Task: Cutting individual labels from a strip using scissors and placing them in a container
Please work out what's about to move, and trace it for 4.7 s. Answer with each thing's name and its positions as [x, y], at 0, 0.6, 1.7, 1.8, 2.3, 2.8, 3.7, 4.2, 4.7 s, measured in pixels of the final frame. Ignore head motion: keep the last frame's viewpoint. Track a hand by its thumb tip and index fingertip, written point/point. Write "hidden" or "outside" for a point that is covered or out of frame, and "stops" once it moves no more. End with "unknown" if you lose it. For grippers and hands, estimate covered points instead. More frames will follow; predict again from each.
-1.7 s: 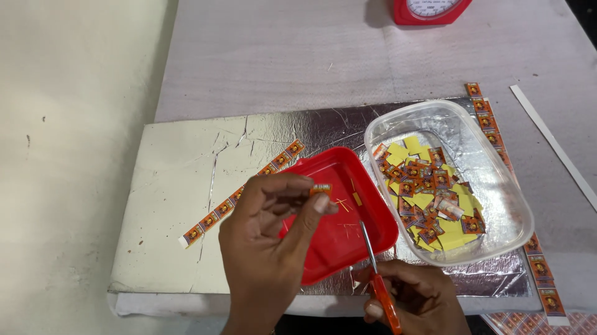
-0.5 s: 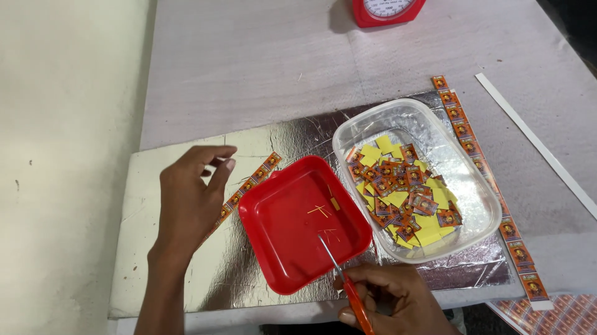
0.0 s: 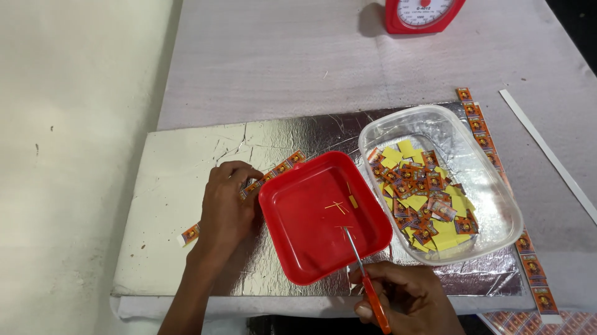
strip of orange labels: [250, 188] [265, 178] [256, 225] [253, 230] [258, 242] [257, 247] [258, 251] [260, 251] [264, 252]
left hand: [258, 189]/[261, 176] [254, 185]/[264, 168] [316, 206]/[330, 200] [314, 211]/[330, 204] [316, 233]/[337, 213] [314, 235]/[336, 217] [316, 239]/[338, 226] [317, 239]/[341, 226] [319, 241]/[345, 223]

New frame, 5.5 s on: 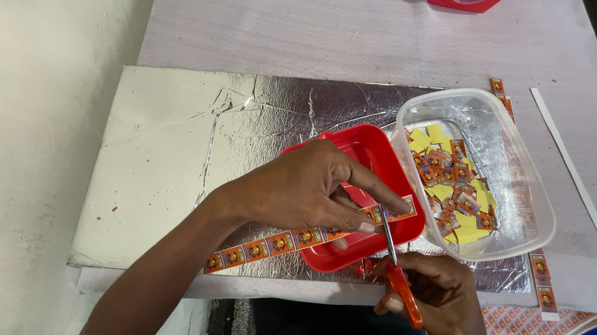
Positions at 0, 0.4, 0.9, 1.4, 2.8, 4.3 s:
red-handled scissors: [394, 266] [393, 265] [394, 267] [398, 267] [398, 266] [414, 264]
strip of orange labels: [306, 236] [307, 238] [309, 241] [274, 205] [242, 167] [242, 167]
single orange label: hidden hidden hidden [379, 153] [378, 167] [400, 218]
left hand: [374, 233]/[402, 215] [374, 232]/[404, 215] [375, 236]/[407, 220] [346, 189]/[375, 161] [374, 170]/[388, 155] [409, 224]/[411, 196]
right hand: [385, 303]/[383, 267] [381, 300]/[383, 265] [384, 302]/[385, 263] [384, 298]/[381, 274] [381, 295]/[376, 270] [405, 300]/[383, 261]

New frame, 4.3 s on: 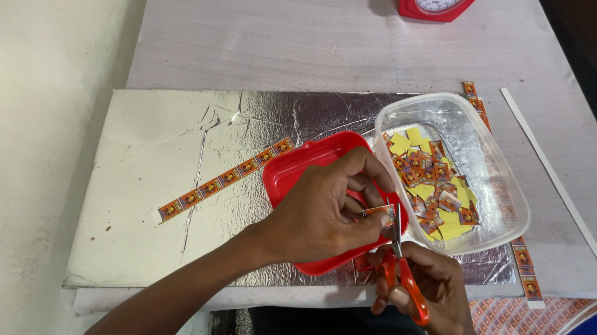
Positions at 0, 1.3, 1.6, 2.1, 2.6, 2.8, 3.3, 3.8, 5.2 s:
single orange label: [379, 215] [379, 214] [379, 214] [378, 213] [378, 213] [377, 213] [376, 212] [376, 213] [397, 199]
left hand: [388, 220]/[388, 194] [389, 223]/[368, 197] [388, 223]/[368, 198] [387, 222]/[369, 197] [385, 221]/[369, 197] [386, 223]/[369, 196] [387, 223]/[370, 195] [384, 224]/[374, 196] [400, 215]/[387, 206]

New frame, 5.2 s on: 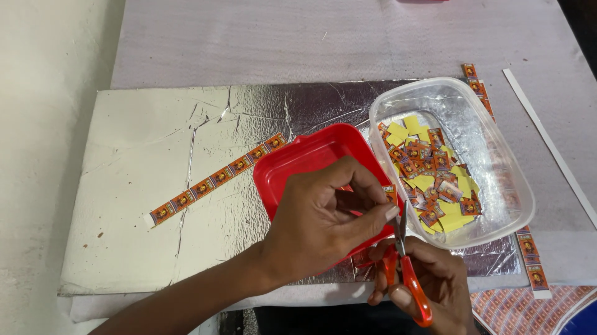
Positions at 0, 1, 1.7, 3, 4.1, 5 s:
left hand: [394, 213]/[379, 204] [398, 219]/[381, 214] [392, 218]/[383, 209] [390, 218]/[383, 211] [387, 219]/[384, 211] [387, 199]/[365, 194]
right hand: [394, 292]/[376, 260] [391, 291]/[378, 267] [384, 288]/[379, 263] stops

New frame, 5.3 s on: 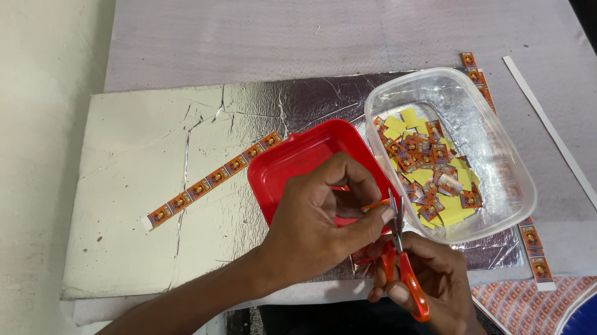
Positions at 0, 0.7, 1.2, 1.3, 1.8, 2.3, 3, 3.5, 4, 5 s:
single orange label: [376, 206] [373, 209] [376, 213] [376, 213] [376, 213] [373, 210] [372, 209] [364, 184] [375, 196] [382, 211]
left hand: [390, 214]/[371, 202] [386, 218]/[377, 194] [386, 222]/[378, 193] [386, 222]/[379, 193] [388, 221]/[378, 192] [385, 219]/[378, 189] [386, 220]/[377, 188] [371, 185]/[383, 172] [379, 193]/[363, 184] [386, 210]/[363, 202]

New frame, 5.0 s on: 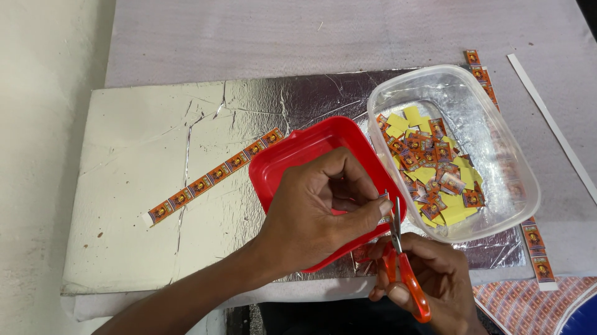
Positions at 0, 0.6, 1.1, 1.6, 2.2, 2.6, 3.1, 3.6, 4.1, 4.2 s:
red-handled scissors: [398, 253] [397, 253] [396, 251] [396, 250] [396, 251] [395, 250] [389, 250] stops
single orange label: [384, 208] [384, 209] [384, 209] [385, 210] [386, 211] [384, 211] [350, 159] [352, 153] [364, 157] [368, 160]
left hand: [389, 208]/[366, 200] [389, 209]/[371, 197] [390, 207]/[371, 195] [387, 206]/[371, 195] [385, 206]/[372, 196] [386, 207]/[374, 196] [349, 150]/[360, 133] [350, 150]/[349, 139] [359, 157]/[346, 154] [365, 162]/[350, 160]
right hand: [390, 290]/[370, 253] [387, 289]/[371, 255] [384, 287]/[372, 258] [383, 287]/[372, 255] [382, 287]/[372, 257] [381, 285]/[373, 259] [377, 288]/[370, 259] [376, 288]/[371, 259] stops

